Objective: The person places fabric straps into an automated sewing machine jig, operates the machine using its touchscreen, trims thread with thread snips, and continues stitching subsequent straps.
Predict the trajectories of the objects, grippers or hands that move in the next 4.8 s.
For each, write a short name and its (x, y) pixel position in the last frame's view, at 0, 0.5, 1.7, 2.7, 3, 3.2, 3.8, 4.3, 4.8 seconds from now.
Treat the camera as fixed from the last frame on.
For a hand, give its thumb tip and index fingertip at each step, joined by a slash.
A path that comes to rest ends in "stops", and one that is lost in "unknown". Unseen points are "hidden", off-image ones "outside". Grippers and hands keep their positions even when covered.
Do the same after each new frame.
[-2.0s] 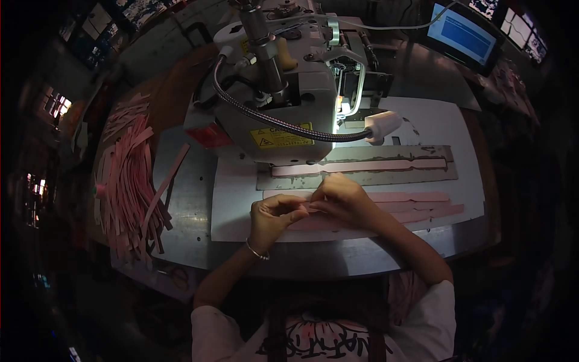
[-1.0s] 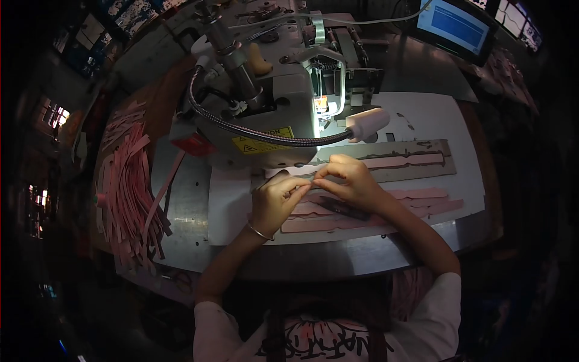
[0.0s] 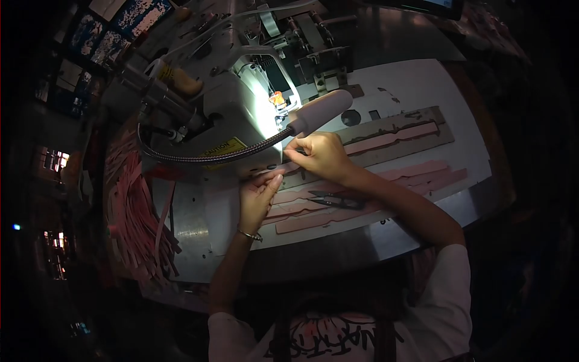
left hand: (277, 180)/(282, 174) (271, 171)/(281, 164) (269, 185)/(269, 184) (280, 200)/(279, 197) (275, 183)/(277, 176) (269, 182)/(270, 172) (268, 182)/(270, 173) (268, 181)/(270, 170) (277, 184)/(276, 175)
right hand: (291, 154)/(293, 151) (289, 154)/(289, 150) (293, 160)/(302, 157) (294, 199)/(290, 194) (292, 172)/(294, 176) (291, 165)/(296, 171) (287, 167)/(293, 172) (288, 162)/(295, 166) (299, 135)/(304, 144)

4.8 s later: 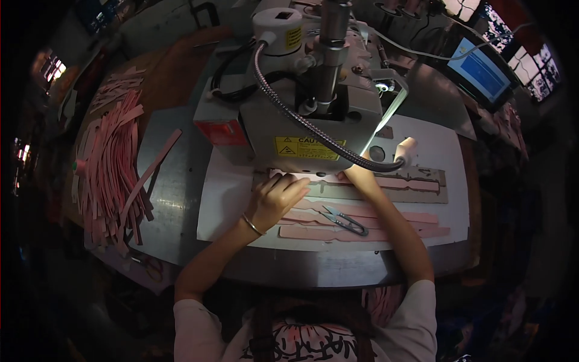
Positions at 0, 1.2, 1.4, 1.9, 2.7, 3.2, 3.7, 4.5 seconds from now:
left hand: (300, 189)/(304, 180) (299, 214)/(303, 194) (299, 204)/(300, 177) (309, 205)/(302, 177) (302, 207)/(303, 180) (301, 206)/(303, 179) (298, 206)/(296, 179) (301, 198)/(302, 173)
right hand: (334, 151)/(333, 161) (346, 157)/(344, 158) (326, 160)/(328, 166) (344, 150)/(348, 158) (376, 200)/(378, 182) (392, 201)/(394, 182) (392, 204)/(394, 183) (390, 201)/(390, 178)

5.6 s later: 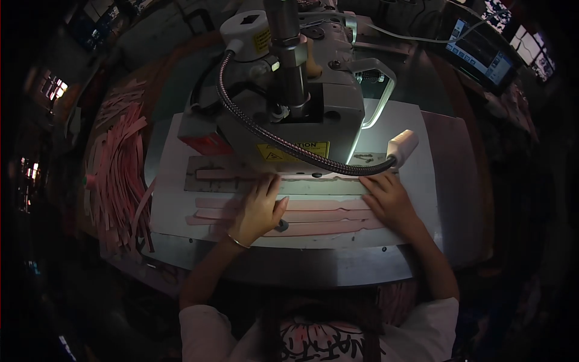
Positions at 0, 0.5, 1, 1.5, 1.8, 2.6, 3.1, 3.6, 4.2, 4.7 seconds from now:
left hand: (286, 199)/(287, 174) (281, 195)/(283, 174) (286, 193)/(292, 173) (258, 194)/(263, 175) (254, 194)/(258, 176) (239, 190)/(253, 174) (210, 181)/(225, 170) (223, 187)/(238, 174) (225, 187)/(238, 172) (234, 191)/(244, 177)
right hand: (368, 197)/(365, 178) (338, 200)/(336, 177) (334, 193)/(327, 178) (295, 170)/(293, 165) (292, 167)/(291, 161) (291, 189)/(290, 174) (309, 185)/(308, 173) (306, 185)/(304, 171) (327, 193)/(325, 174) (353, 195)/(351, 176)

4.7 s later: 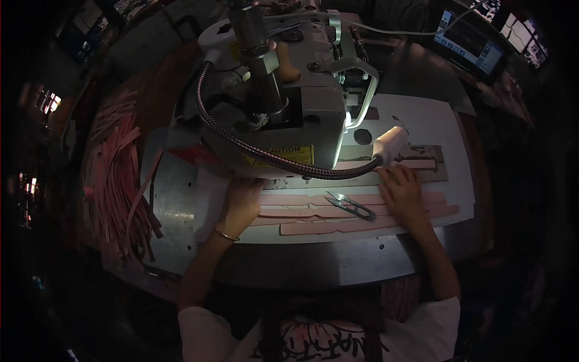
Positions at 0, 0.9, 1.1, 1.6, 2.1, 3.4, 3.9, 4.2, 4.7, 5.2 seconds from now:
dark thread snips: (351, 206) (369, 213) (421, 171) (303, 16) (330, 36) stops
pink fabric strap: (351, 166) (351, 166) (351, 166) (351, 166) (385, 170) (408, 210) (338, 195) (336, 189) (320, 187) (325, 204)
left hand: (257, 193)/(268, 177) (261, 208)/(274, 199) (259, 204)/(270, 196) (264, 207)/(273, 198) (266, 197)/(272, 188) (369, 228)/(377, 206) (257, 217)/(253, 204) (254, 209)/(251, 194) (255, 204)/(254, 187) (260, 217)/(261, 199)
right hand: (382, 187)/(380, 168) (377, 217)/(378, 211) (429, 182)/(427, 180) (317, 25)/(307, 24) (432, 162)/(431, 161) (453, 221)/(447, 208) (390, 197)/(383, 182) (392, 192)/(386, 179) (400, 188)/(394, 173) (409, 219)/(405, 200)

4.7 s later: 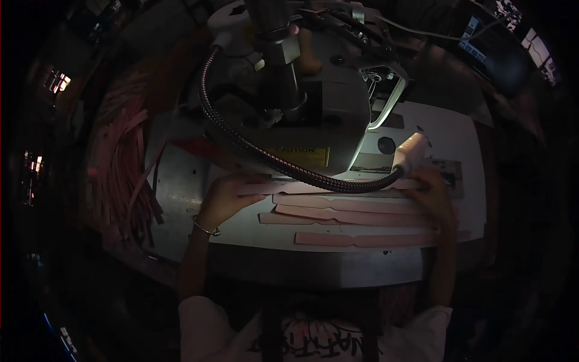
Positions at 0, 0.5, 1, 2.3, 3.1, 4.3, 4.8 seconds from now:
pink fabric strap: (326, 187) (333, 205) (337, 205) (333, 192) (325, 192) (347, 221) (347, 221)
pink fabric strap: (145, 176) (145, 176) (145, 176) (145, 176) (145, 176) (291, 248) (348, 183)
left hand: (257, 198)/(258, 181) (261, 212)/(263, 193) (259, 204)/(267, 193) (247, 195)/(251, 190) (242, 197)/(247, 193) (267, 243)/(277, 227) (272, 182)/(269, 175)
right hand: (409, 195)/(405, 178) (415, 227)/(413, 208) (402, 225)/(403, 210) (409, 192)/(405, 191) (404, 193)/(401, 192) (296, 261)/(285, 232) (416, 185)/(417, 175)

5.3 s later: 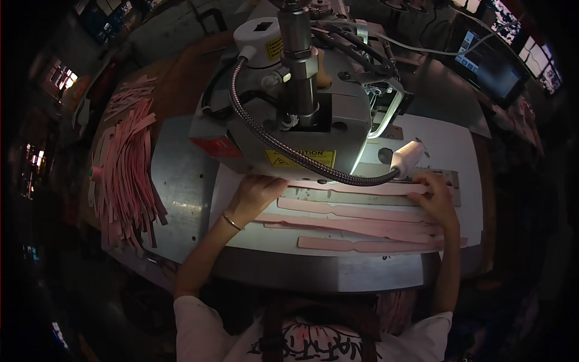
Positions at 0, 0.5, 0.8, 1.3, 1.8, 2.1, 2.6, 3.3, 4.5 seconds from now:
pink fabric strap: (353, 188) (348, 186) (348, 185) (351, 185) (377, 185) stops
left hand: (284, 186)/(283, 177) (274, 176)/(271, 170) (279, 195)/(282, 180) (276, 204)/(285, 179) (283, 205)/(304, 181) (292, 207)/(319, 185) (291, 205)/(319, 184) (290, 204)/(315, 183) (300, 207)/(315, 184)
right hand: (415, 190)/(417, 188) (409, 184)/(416, 191) (405, 182)/(414, 189) (407, 183)/(414, 185) (419, 184)/(427, 183) (433, 186)/(440, 176) (434, 197)/(440, 184) (435, 200)/(440, 185) (366, 210)/(372, 186)

